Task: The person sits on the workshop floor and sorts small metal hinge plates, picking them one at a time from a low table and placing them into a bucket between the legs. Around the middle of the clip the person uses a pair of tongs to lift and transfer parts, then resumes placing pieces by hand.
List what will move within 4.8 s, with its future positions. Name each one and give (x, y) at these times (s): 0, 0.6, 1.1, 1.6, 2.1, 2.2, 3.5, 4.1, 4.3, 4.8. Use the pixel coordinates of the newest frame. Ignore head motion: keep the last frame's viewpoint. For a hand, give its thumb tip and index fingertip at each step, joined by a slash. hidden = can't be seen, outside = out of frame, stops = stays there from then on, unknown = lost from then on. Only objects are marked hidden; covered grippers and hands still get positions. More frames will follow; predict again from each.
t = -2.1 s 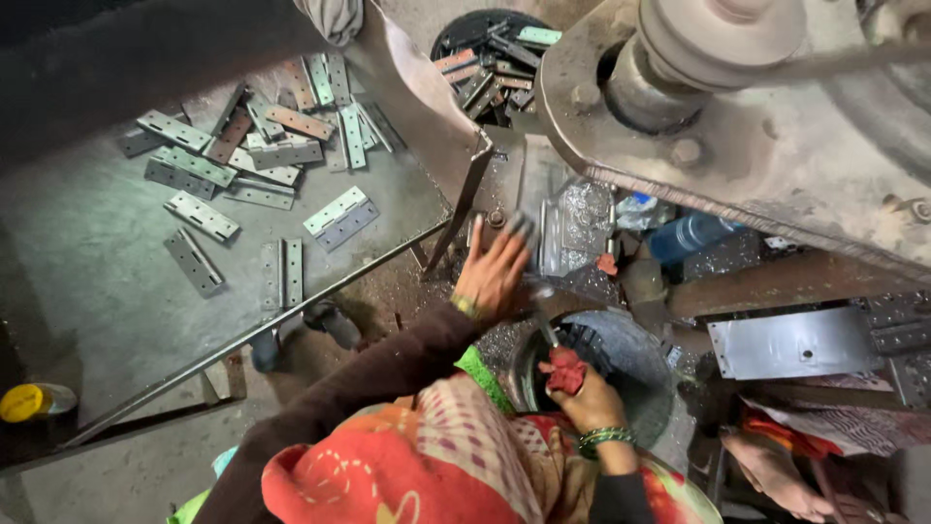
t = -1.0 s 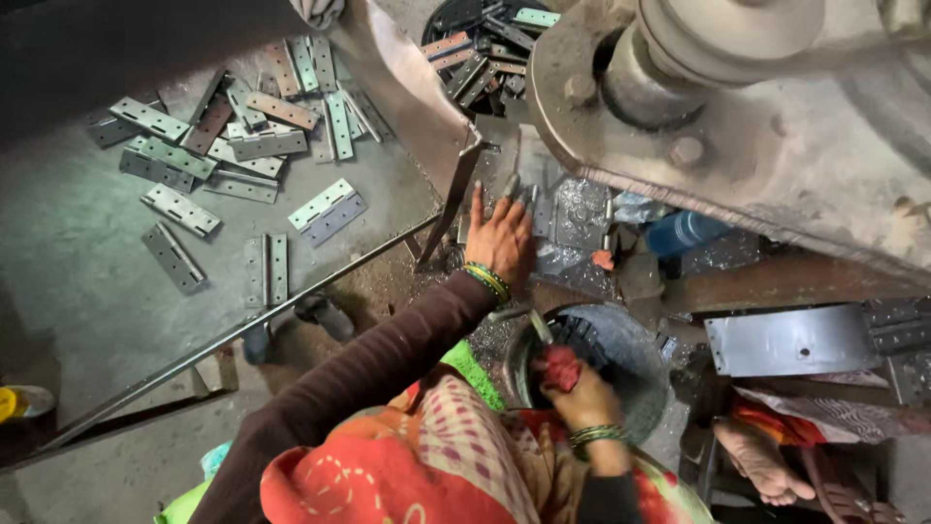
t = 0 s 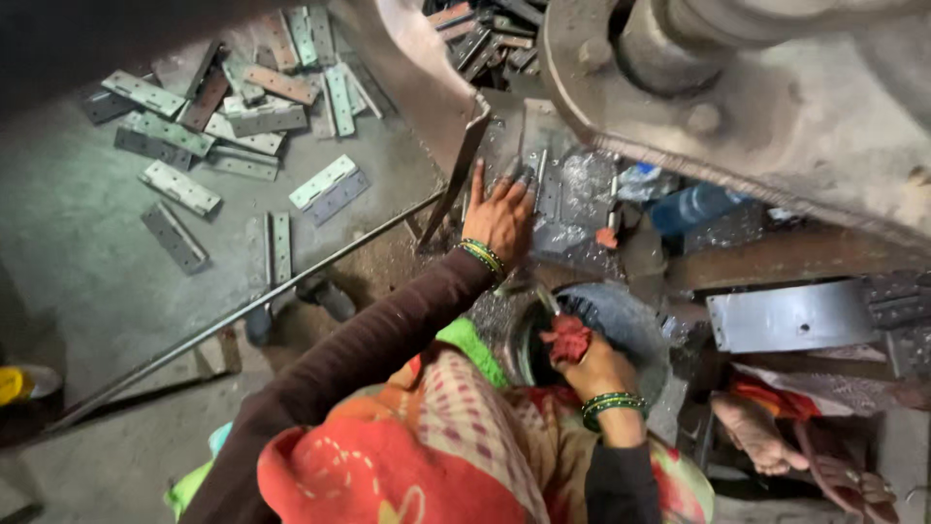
steel butt hinge: (543, 182) (543, 177) (544, 164) (545, 158) (547, 153) (548, 148) hidden hidden hidden hidden
steel butt hinge: (329, 191) (329, 191) (329, 191) (329, 191) (329, 191) (329, 191) (340, 178) (362, 197) (457, 215) (495, 193)
metal lever handle wrapped in red cloth: (567, 338) (569, 338) (570, 336) (572, 332) (569, 339) (570, 340) (550, 343) (546, 343) (545, 344) (537, 352)
left hand: (521, 219)/(526, 194) (518, 218)/(526, 193) (525, 205)/(532, 181) (523, 194)/(528, 173) (527, 191)/(534, 169) (527, 189)/(534, 165) (317, 182)/(308, 157) (364, 208)/(359, 186) (453, 228)/(460, 201) (465, 243)/(488, 214)
right hand: (559, 365)/(569, 342) (556, 361)/(564, 340) (559, 363)/(574, 341) (560, 363)/(565, 339) (556, 365)/(563, 341) (563, 367)/(578, 349) (534, 359)/(548, 337) (534, 362)/(551, 340) (534, 363)/(551, 337) (532, 375)/(538, 359)

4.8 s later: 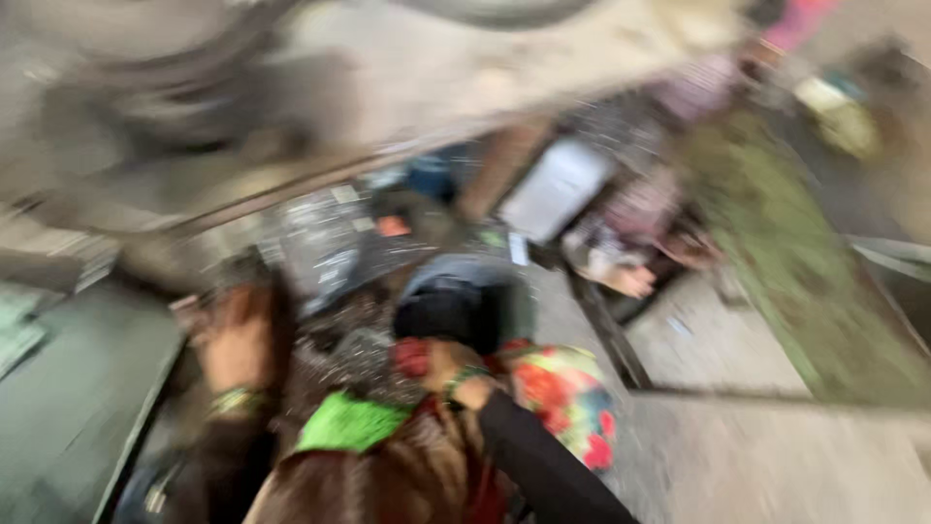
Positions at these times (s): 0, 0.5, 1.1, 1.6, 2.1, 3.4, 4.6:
steel butt hinge: (244, 272) (257, 249) (277, 245) (275, 244) (269, 226) (258, 194) (275, 233)
metal lever handle wrapped in red cloth: (412, 357) (417, 353) (422, 340) (419, 344) (423, 341) (426, 323) (417, 336)
left hand: (266, 329)/(268, 288) (292, 302)/(278, 278) (295, 281)/(276, 256) (298, 281)/(287, 264) (285, 275)/(275, 240) (266, 230)/(259, 195) (289, 251)/(274, 242)
right hand: (421, 378)/(418, 361) (422, 376)/(424, 347) (422, 360)/(421, 329) (417, 363)/(413, 334) (426, 365)/(426, 341) (433, 349)/(438, 324) (422, 363)/(436, 345)

